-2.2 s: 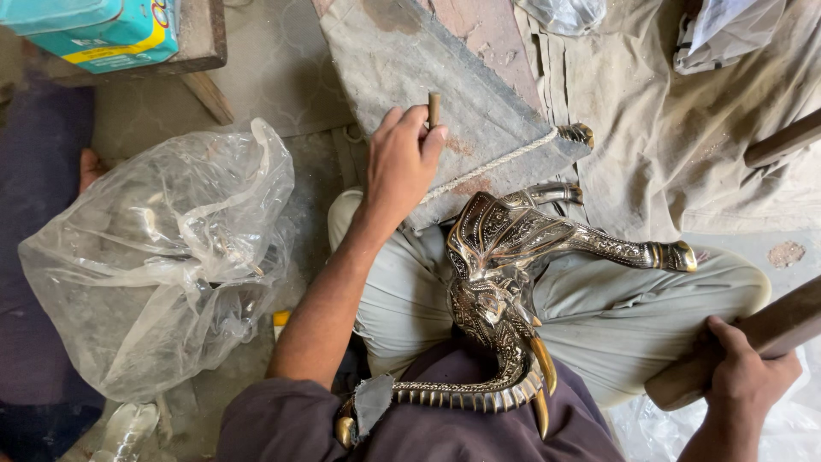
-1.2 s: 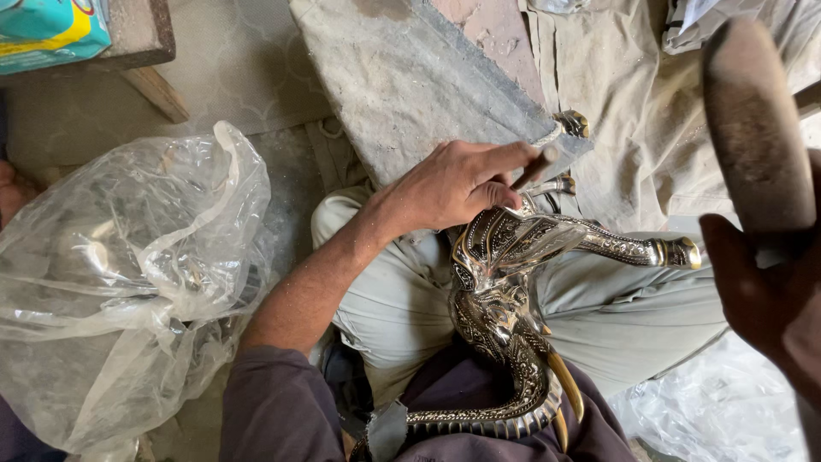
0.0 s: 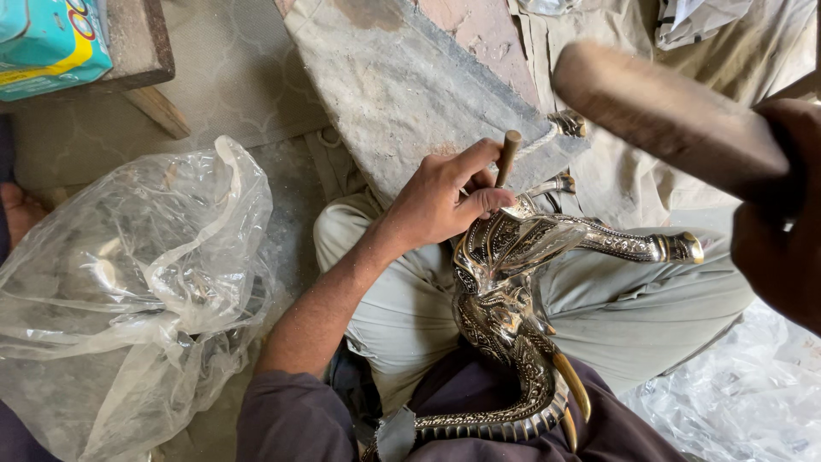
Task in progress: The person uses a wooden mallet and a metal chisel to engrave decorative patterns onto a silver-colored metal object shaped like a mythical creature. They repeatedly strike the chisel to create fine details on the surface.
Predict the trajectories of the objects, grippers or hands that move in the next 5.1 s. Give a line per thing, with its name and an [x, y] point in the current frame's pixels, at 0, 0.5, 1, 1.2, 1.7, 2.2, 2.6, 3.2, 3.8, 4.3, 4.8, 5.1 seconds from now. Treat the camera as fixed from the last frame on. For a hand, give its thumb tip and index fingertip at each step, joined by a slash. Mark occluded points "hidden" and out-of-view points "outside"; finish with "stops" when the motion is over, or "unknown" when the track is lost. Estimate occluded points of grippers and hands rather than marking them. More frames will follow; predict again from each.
wooden mallet: [712, 141] [713, 251] [715, 156] [646, 146] [660, 133] [711, 190] [632, 272] [624, 164] [668, 138] [644, 247] [622, 264] [683, 188]
metal chisel: [505, 163] [535, 225] [509, 173] [498, 168] [487, 175] [514, 197] [526, 242] [490, 181] [490, 180] [525, 219] [528, 243] [503, 211]
left hand: [511, 198]/[504, 170] [514, 225]/[549, 219] [510, 208]/[506, 174] [509, 197]/[494, 169] [505, 206]/[484, 186] [516, 224]/[528, 191] [506, 237]/[537, 231] [503, 210]/[486, 182] [504, 211]/[485, 194] [504, 228]/[538, 208] [499, 235]/[536, 232] [501, 232]/[508, 203]
right hand: [739, 177]/[745, 119] [691, 248]/[727, 219] [693, 206]/[722, 160] [692, 169]/[676, 134] [710, 171]/[708, 115] [705, 233]/[735, 185] [650, 280]/[663, 261] [691, 195]/[670, 162] [699, 173]/[707, 112] [668, 264]/[683, 230] [634, 264]/[649, 244] [664, 224]/[689, 184]

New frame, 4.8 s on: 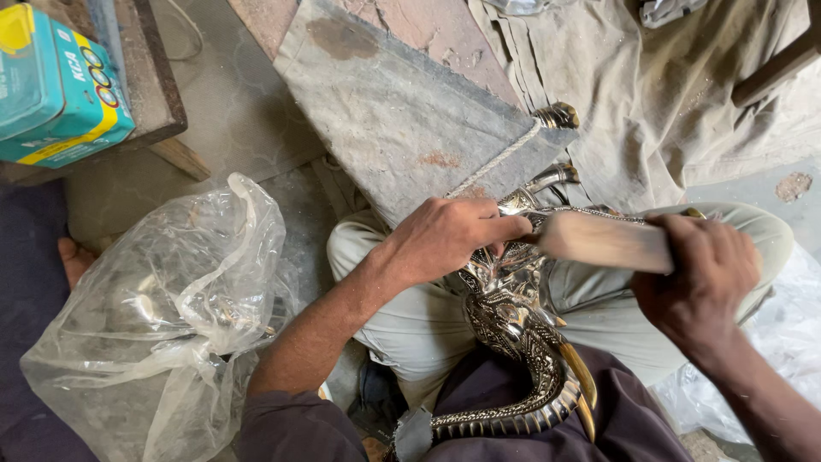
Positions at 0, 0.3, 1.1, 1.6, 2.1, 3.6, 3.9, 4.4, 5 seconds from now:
wooden mallet: [629, 245] [675, 161] [597, 145] [634, 145] [675, 191] [568, 198] [612, 172] [584, 226] [603, 253]
metal chisel: [523, 236] [495, 207] [461, 199] [479, 191] [500, 214] [453, 237] [464, 205] [476, 219] [456, 241]
left hand: [494, 232]/[530, 224] [496, 228]/[498, 198] [484, 221]/[465, 210] [496, 219]/[475, 200] [502, 235]/[511, 204] [483, 232]/[468, 230] [484, 226]/[473, 208] [493, 235]/[482, 219] [491, 237]/[485, 220]
right hand: [643, 243]/[654, 222] [660, 200]/[681, 156] [652, 149]/[620, 120] [683, 176]/[685, 107] [672, 223]/[692, 172] [644, 205]/[620, 170] [618, 255]/[662, 243] [624, 271]/[666, 246] [638, 297]/[668, 255]

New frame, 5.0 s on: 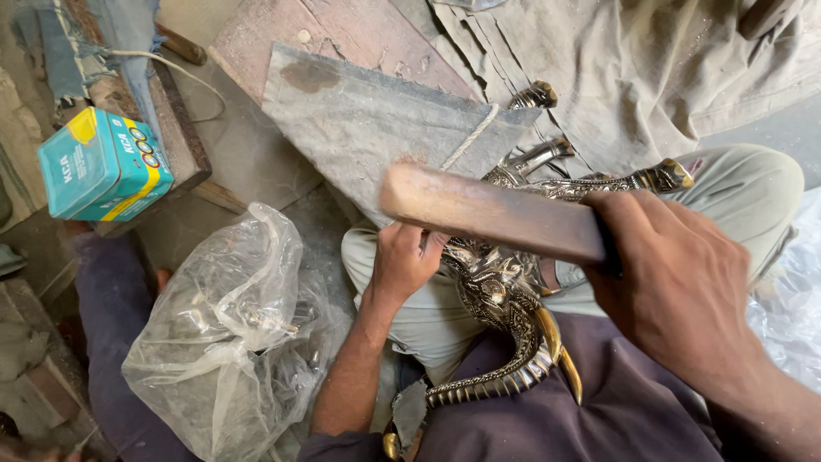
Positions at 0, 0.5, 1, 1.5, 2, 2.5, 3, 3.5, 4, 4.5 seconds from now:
wooden mallet: [539, 223] [576, 202] [585, 219] [579, 186] [569, 187] [566, 177] [573, 216] [574, 186] [636, 122] [600, 210]
metal chisel: [425, 239] [447, 222] [439, 218] [431, 214] [445, 223] [445, 218] [428, 208] [451, 217] [462, 215] [456, 222]
left hand: [456, 228]/[449, 214] [460, 230]/[448, 210] [461, 235]/[460, 216] [449, 228]/[434, 217] [456, 232]/[449, 207] [455, 234]/[447, 206] [445, 223]/[434, 205] [460, 233]/[454, 202] stops
right hand: [584, 259]/[598, 212] [589, 247]/[608, 190] [621, 225]/[605, 181] [623, 212]/[594, 154] [605, 179]/[562, 149] [586, 201]/[576, 142] [619, 221]/[598, 168] [639, 191]/[611, 159] [605, 204]/[619, 149] [627, 216]/[610, 186]

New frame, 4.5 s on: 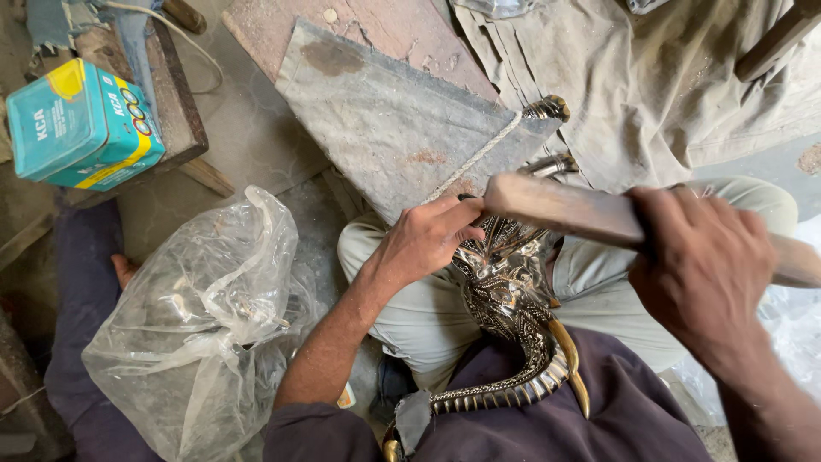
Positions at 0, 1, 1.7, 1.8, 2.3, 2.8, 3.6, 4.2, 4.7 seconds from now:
wooden mallet: [629, 222] [637, 155] [630, 183] [641, 146] [615, 174] [685, 122] [623, 199] [617, 183] [620, 171]
metal chisel: [477, 218] [474, 198] [484, 196] [484, 194] [482, 204] [485, 200] [489, 206] [474, 183] [461, 183]
left hand: [480, 231]/[485, 200] [478, 220]/[475, 188] [484, 220]/[483, 184] [484, 220]/[485, 183] [487, 221]/[490, 185] [483, 225]/[490, 189] [482, 225]/[492, 189] [482, 212]/[470, 188] [474, 209]/[462, 181]
right hand: [655, 232]/[643, 199] [642, 211]/[656, 152] [684, 191]/[660, 158] [648, 183]/[649, 132] [671, 191]/[652, 143] [635, 200]/[669, 133] [655, 232]/[655, 184] [663, 199]/[638, 159] [676, 186]/[644, 135]

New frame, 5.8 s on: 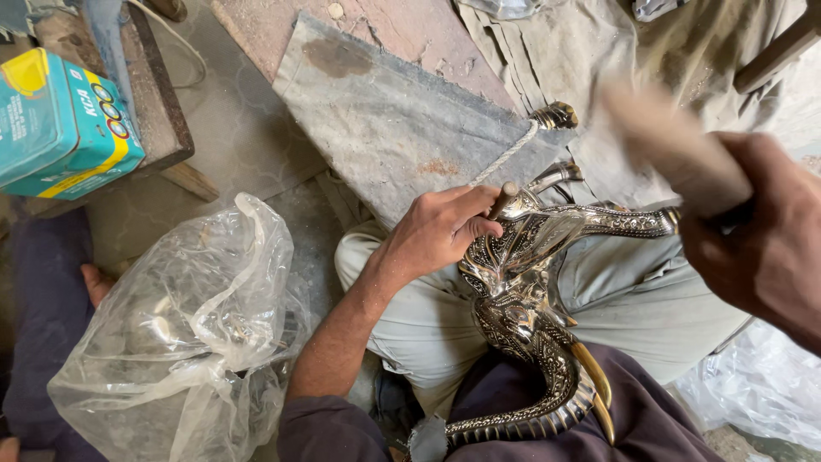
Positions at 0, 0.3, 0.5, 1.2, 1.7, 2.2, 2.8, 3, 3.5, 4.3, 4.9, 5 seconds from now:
wooden mallet: [690, 160] [635, 193] [636, 192] [643, 203] [669, 110] [653, 216] [643, 159] [645, 163] [692, 130] [692, 134] [660, 121] [674, 122]
metal chisel: [500, 203] [494, 213] [498, 211] [499, 209] [483, 185] [488, 190] [494, 191] [496, 192] [497, 195] [500, 197] [494, 183] [494, 184]
left hand: [505, 231]/[507, 199] [502, 229]/[507, 199] [499, 231]/[505, 200] [497, 228]/[507, 195] [496, 218]/[480, 198] [498, 220]/[484, 199] [502, 225]/[494, 194] [502, 226]/[496, 195] [504, 228]/[493, 198] [508, 227]/[501, 201] [503, 217]/[493, 194] [503, 219]/[494, 193]
right hand: [685, 192]/[705, 137] [699, 215]/[674, 160] [693, 222]/[671, 158] [701, 236]/[680, 179] [671, 184]/[686, 126] [710, 239]/[675, 192] [699, 186]/[689, 125] [706, 193]/[699, 126] [676, 203]/[705, 139] [689, 209]/[681, 147] [702, 183]/[682, 123] [716, 181]/[678, 128]

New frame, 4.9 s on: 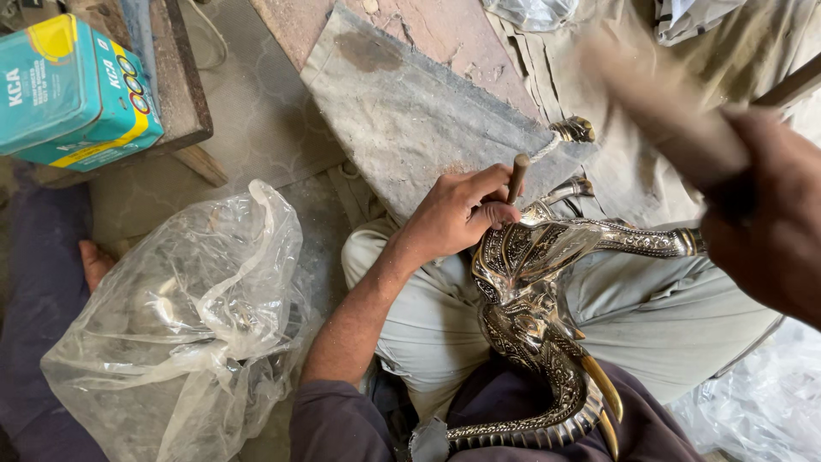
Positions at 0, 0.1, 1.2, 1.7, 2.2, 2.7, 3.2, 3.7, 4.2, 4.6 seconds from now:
wooden mallet: [686, 132] [700, 134] [665, 150] [682, 146] [676, 161] [704, 197] [774, 264] [754, 223] [634, 188] [695, 139]
metal chisel: [516, 181] [516, 182] [513, 185] [516, 185] [512, 186] [488, 185] [410, 240] [502, 213] stops
left hand: [523, 215]/[513, 192] [523, 217]/[514, 191] [523, 216]/[512, 192] [522, 218]/[510, 194] [520, 215]/[512, 189] [504, 209]/[491, 193] [443, 261]/[426, 242] [511, 243]/[505, 217] [510, 242]/[505, 210] [507, 239]/[498, 212]
right hand: [722, 195]/[708, 135] [736, 195]/[704, 140] [729, 173]/[698, 109] [730, 193]/[729, 145] [722, 205]/[719, 132] [763, 247]/[769, 189] [717, 286]/[730, 281] [691, 283]/[718, 257] [680, 220]/[683, 167] [673, 214]/[712, 167]

